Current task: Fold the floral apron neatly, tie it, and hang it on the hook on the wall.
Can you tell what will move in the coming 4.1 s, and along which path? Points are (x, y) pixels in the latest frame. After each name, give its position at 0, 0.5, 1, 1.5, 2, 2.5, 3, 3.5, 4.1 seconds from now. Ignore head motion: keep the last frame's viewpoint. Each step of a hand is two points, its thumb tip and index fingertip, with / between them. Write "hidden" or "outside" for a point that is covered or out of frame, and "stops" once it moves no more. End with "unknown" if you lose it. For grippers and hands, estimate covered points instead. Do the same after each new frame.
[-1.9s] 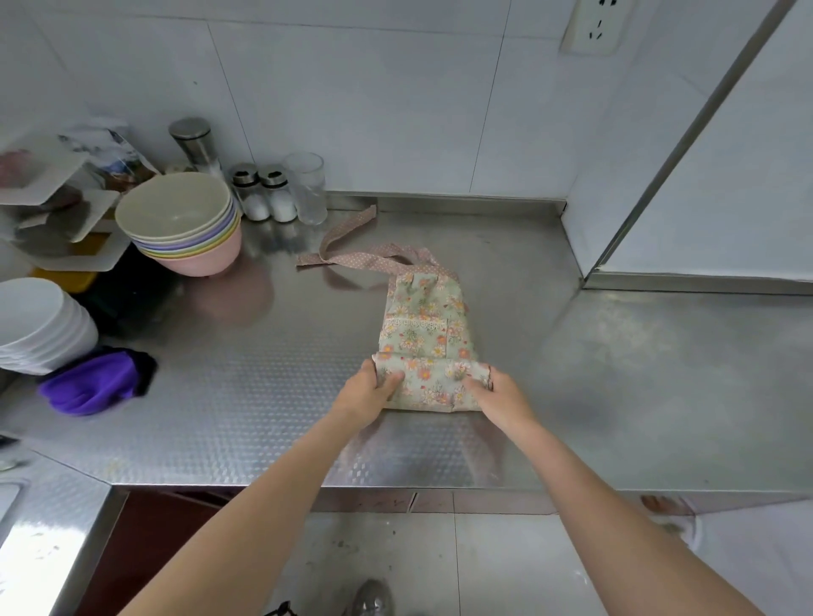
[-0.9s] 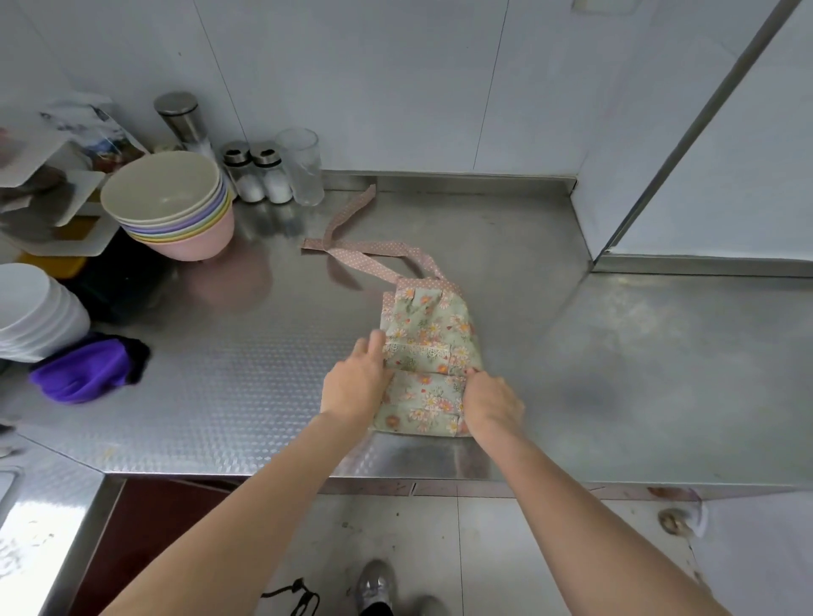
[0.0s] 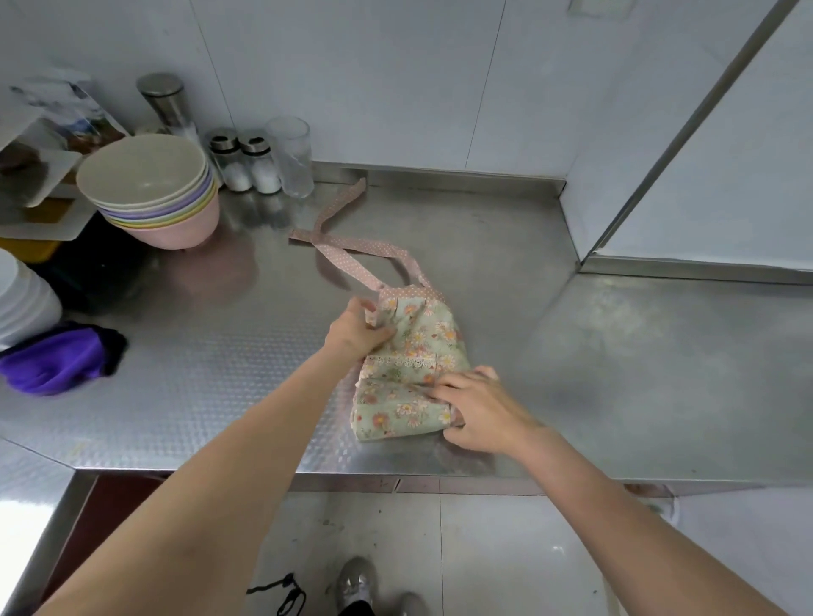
floral apron with pink ties: (409, 368) (414, 366) (410, 365) (414, 378) (413, 366) (415, 375) (420, 385) (425, 383) (430, 358)
left hand: (393, 328)/(372, 310) (398, 320)/(384, 300) (411, 389)/(411, 352) (397, 343)/(390, 355) (398, 355)/(390, 353) (410, 353)/(403, 329) (410, 373)/(411, 348) (407, 371)/(410, 352) (420, 355)/(408, 345)
right hand: (442, 423)/(420, 391) (453, 382)/(451, 360) (436, 417)/(429, 350) (446, 384)/(447, 380) (438, 322)/(447, 334) (443, 327)/(443, 327) (354, 326)/(382, 333) (420, 301)/(419, 309) (434, 233)/(437, 245)

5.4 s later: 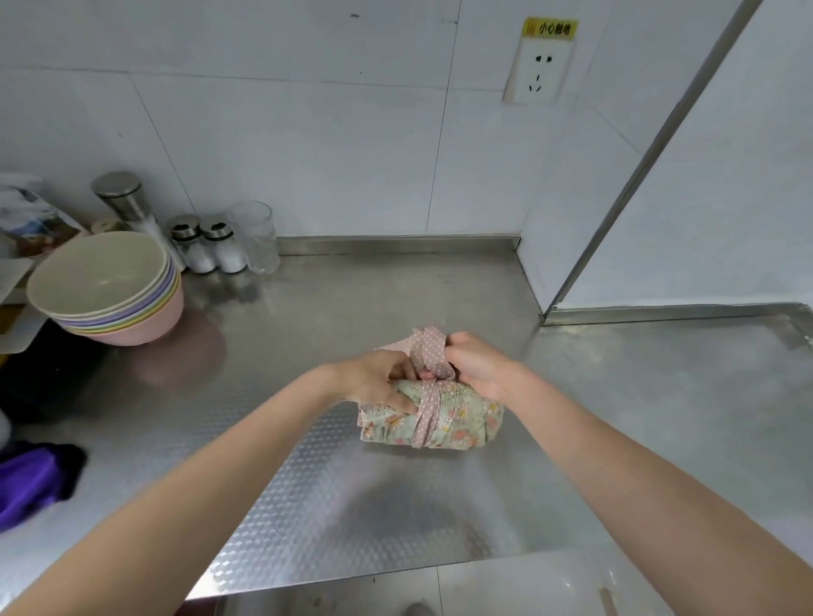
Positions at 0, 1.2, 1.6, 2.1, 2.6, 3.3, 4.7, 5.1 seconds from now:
floral apron with pink ties: (429, 411) (393, 381) (415, 442) (413, 436) (418, 433) (421, 423) (405, 418) (400, 413)
left hand: (416, 409)/(415, 380) (382, 384)/(385, 380) (411, 434)/(406, 406) (388, 379)/(396, 390) (385, 368)/(391, 370) (394, 377)/(396, 390) (403, 350)/(399, 368) (398, 371)/(399, 365)
right hand: (424, 365)/(412, 364) (453, 330)/(444, 353) (398, 346)/(391, 359) (403, 352)/(393, 348) (359, 354)/(372, 375) (408, 377)/(421, 376) (410, 358)/(408, 360) (409, 344)/(410, 357)

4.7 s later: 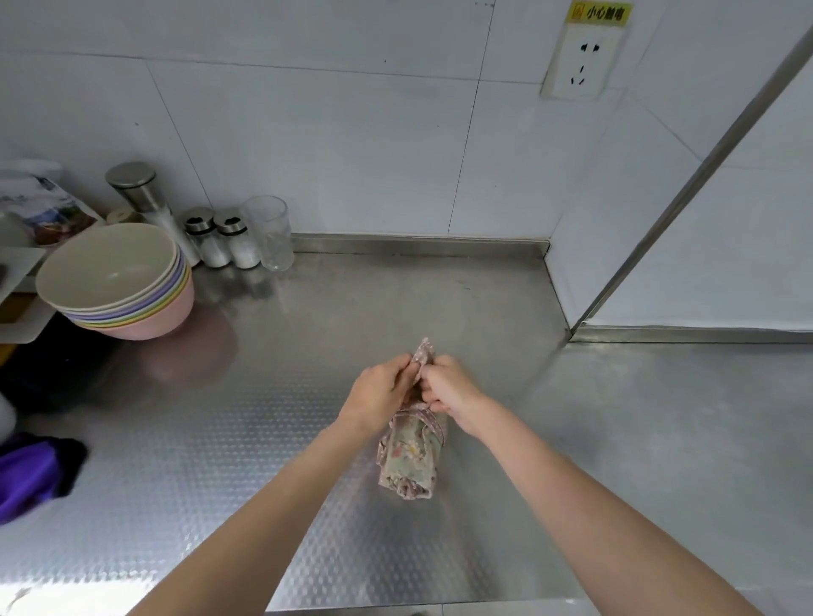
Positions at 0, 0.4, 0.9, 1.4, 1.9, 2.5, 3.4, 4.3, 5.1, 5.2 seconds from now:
floral apron with pink ties: (413, 438) (408, 432) (420, 431) (426, 424) (423, 417) (417, 430) (551, 415) outside outside outside
left hand: (414, 363)/(409, 384) (408, 385)/(410, 379) (403, 376)/(406, 385) (406, 381)/(407, 384) (396, 372)/(399, 375) (387, 373)/(395, 372) (568, 277)/(594, 291) outside outside outside
right hand: (422, 373)/(419, 375) (422, 357)/(422, 371) (421, 381)/(418, 367) (412, 373)/(415, 367) (429, 406)/(424, 390) (424, 402)/(427, 394) (546, 358)/(602, 367) outside outside outside

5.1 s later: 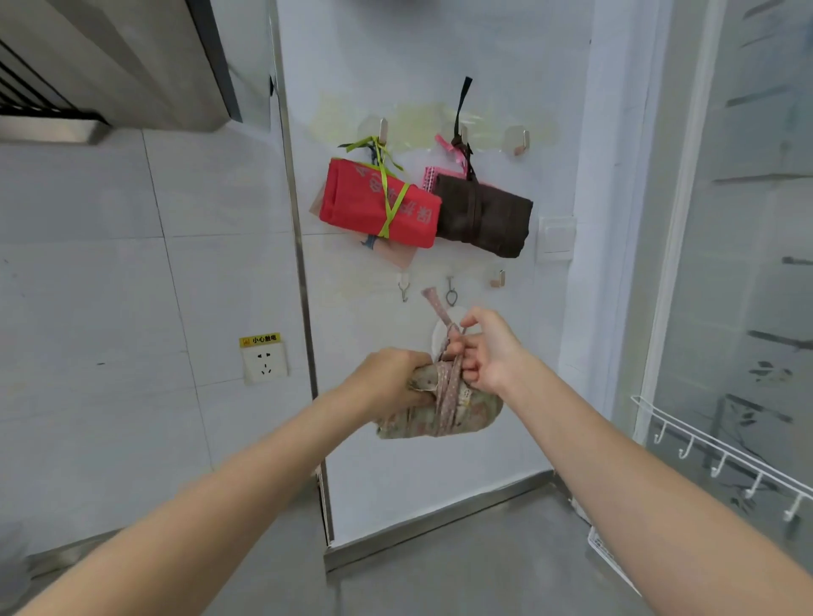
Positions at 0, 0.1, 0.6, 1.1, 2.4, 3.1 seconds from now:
floral apron with pink ties: (441, 399) (445, 368) (543, 92) outside outside outside
left hand: (437, 394)/(427, 377) (440, 362)/(436, 342) (521, 60)/(516, 48) outside outside outside
right hand: (459, 331)/(455, 339) (459, 313)/(450, 310) (541, 26)/(543, 29) outside outside outside

